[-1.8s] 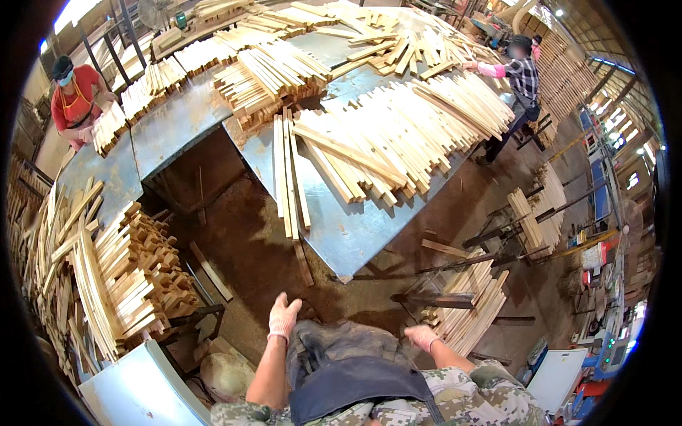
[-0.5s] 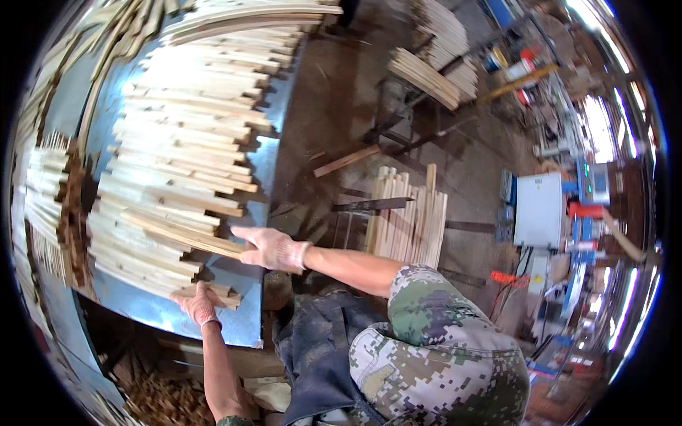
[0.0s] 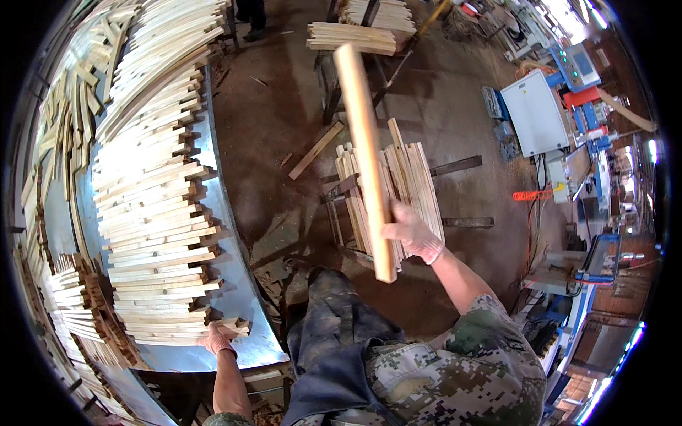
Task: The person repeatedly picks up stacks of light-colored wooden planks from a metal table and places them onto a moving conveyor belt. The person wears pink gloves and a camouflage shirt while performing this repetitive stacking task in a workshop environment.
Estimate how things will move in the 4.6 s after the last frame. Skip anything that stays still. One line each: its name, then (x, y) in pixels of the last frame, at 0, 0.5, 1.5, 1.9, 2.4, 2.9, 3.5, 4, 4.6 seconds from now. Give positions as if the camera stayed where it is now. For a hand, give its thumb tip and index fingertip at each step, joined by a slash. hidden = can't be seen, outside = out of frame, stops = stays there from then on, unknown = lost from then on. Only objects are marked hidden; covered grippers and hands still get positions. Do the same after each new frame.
long wooden plank: (367, 160) (360, 202) (345, 214) (345, 214) hidden hidden hidden hidden hidden
small bunch of narrow wooden planks: (176, 332) (183, 337) (188, 335) (187, 349) (195, 350) (238, 368) (230, 374) outside outside
wide batch of light wooden planks: (158, 261) (158, 261) (163, 266) (169, 291) (182, 301) (237, 323) (236, 330) (214, 382) outside
left hand: (213, 322)/(197, 339) (211, 325)/(199, 338) (215, 331)/(208, 345) (202, 352)/(202, 355) (195, 347)/(193, 354) (256, 370)/(250, 362) (264, 377)/(258, 367) outside/(253, 421) outside
right hand: (382, 228)/(374, 204) (375, 246)/(378, 242) (193, 210)/(194, 183) (204, 232)/(196, 218) (191, 237)/(182, 222) (273, 266)/(271, 256) (270, 279)/(269, 272) (231, 304)/(230, 300) outside

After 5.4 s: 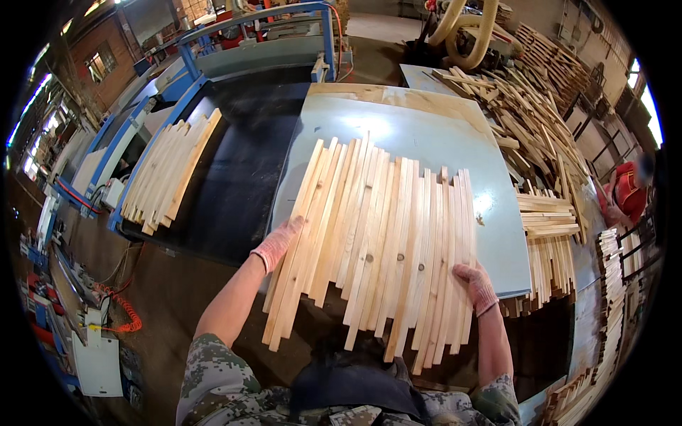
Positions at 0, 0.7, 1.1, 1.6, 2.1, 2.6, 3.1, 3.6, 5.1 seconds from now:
small bunch of narrow wooden planks: (298, 236) (268, 191) (207, 177) hidden hidden hidden hidden hidden hidden
wide batch of light wooden planks: (378, 245) (340, 199) (275, 183) (259, 182) (247, 178) (244, 185) (236, 181) (240, 177) (265, 97)
bunch of four wooden planks: hidden hidden hidden (300, 176) (301, 185) (330, 189) (332, 182) stops
left hand: (302, 218)/(305, 223) (273, 177)/(260, 167) (225, 185)/(208, 174) (239, 177)/(226, 156) (273, 200)/(269, 175) (273, 200)/(267, 176) (181, 190)/(169, 176) (122, 196)/(111, 191) (288, 307)/(288, 304)
right hand: (457, 267)/(459, 255) (414, 204)/(418, 198) (319, 180)/(329, 177) (289, 173)/(321, 158) (287, 175)/(313, 151) (315, 173)/(339, 146) (277, 194)/(295, 185) (274, 191)/(297, 182) (323, 389)/(319, 393)

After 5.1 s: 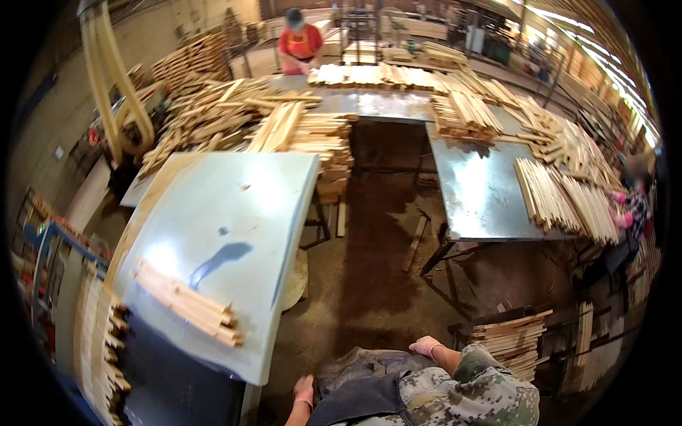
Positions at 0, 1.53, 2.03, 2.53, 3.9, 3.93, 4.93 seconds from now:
left hand: (313, 381)/(311, 382) (380, 200)/(377, 206) (369, 163)/(367, 171) (393, 93)/(383, 87) (388, 92)/(381, 84) stops
right hand: (410, 348)/(415, 352) (424, 217)/(426, 217) (413, 141)/(415, 147) (407, 117)/(410, 124) (390, 92)/(396, 92) (390, 93)/(395, 92) (398, 97)/(394, 99)

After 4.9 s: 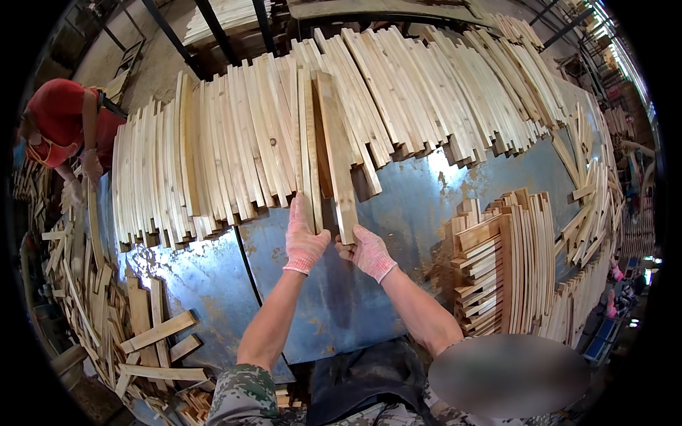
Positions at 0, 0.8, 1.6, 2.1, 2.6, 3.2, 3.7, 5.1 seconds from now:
wide flat tan plank: (337, 154) (343, 161) (333, 154) (333, 154) (333, 154) (333, 154) (333, 154) (379, 315)
pair of yellowish wooden planks: (308, 147) (308, 142) (480, 269) (494, 311) (498, 278) stops
wide batch of light wooden planks: (279, 130) (279, 130) (279, 130) (279, 130) (279, 130) (279, 135) (291, 130) (351, 290)
left hand: (323, 229)/(298, 193) (323, 209)/(290, 186) (401, 322)/(415, 287) (471, 261)/(483, 256) (441, 271)/(439, 244) (261, 217)/(236, 218) (261, 214)/(240, 217) (305, 353)/(295, 349)
right hand: (358, 223)/(346, 224) (367, 231)/(356, 235) (437, 312)/(439, 287) (461, 300)/(454, 297) (488, 296)/(483, 290) (395, 226)/(407, 204) (368, 178)/(398, 159) (405, 331)/(424, 309)

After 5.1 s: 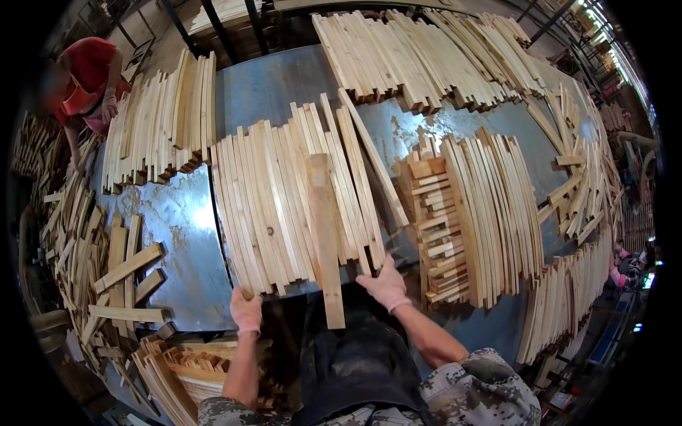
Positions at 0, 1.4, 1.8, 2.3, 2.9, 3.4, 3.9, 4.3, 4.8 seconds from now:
wide flat tan plank: (325, 240) (332, 259) (342, 290) (354, 304) (314, 331) outside outside outside outside
wide batch of light wooden planks: (293, 202) (304, 217) (314, 240) (304, 263) (225, 387) outside outside outside outside
left hand: (259, 297)/(249, 293) (235, 239)/(229, 228) (251, 267)/(253, 253) (246, 298)/(245, 276) outside/(203, 403) outside outside outside outside
right hand: (364, 278)/(388, 258) (377, 223)/(390, 207) (379, 256)/(379, 242) (389, 268)/(384, 251) (304, 312)/(294, 294) outside outside outside outside

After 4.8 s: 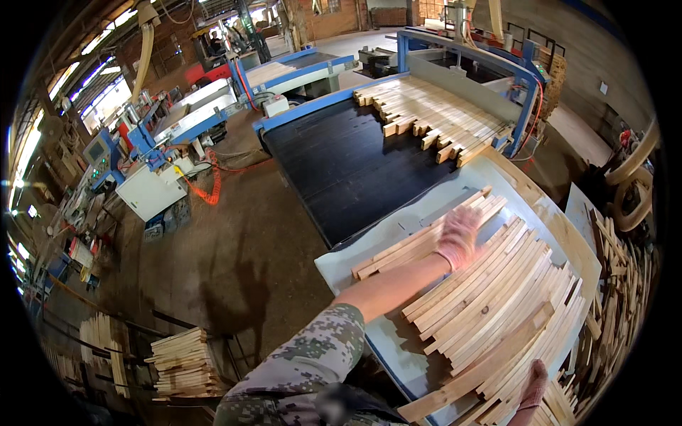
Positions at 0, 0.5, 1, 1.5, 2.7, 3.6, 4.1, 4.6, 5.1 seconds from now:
bunch of four wooden planks: (432, 234) (429, 227) (420, 233) (428, 237) (418, 227) (407, 217) (419, 230) stops
wide flat tan plank: (488, 364) (487, 336) (490, 341) (488, 342) (542, 343) (510, 357) hidden hidden hidden
wide batch of light wooden planks: (501, 314) (492, 286) (482, 275) (483, 276) (487, 282) (480, 288) (485, 277) stops
left hand: (482, 250)/(474, 213) (444, 224)/(426, 216) (437, 231)/(427, 217) (429, 229)/(426, 217) (423, 225)/(423, 215) (413, 216)/(413, 208) (419, 226)/(419, 219) (423, 228)/(424, 217) (426, 229)/(423, 219)
right hand: (539, 365)/(537, 362) (545, 327)/(538, 325) (540, 320)/(536, 327) (473, 324)/(508, 330) (522, 352)/(547, 356) (546, 347)/(543, 344) (547, 325)/(538, 340) stops

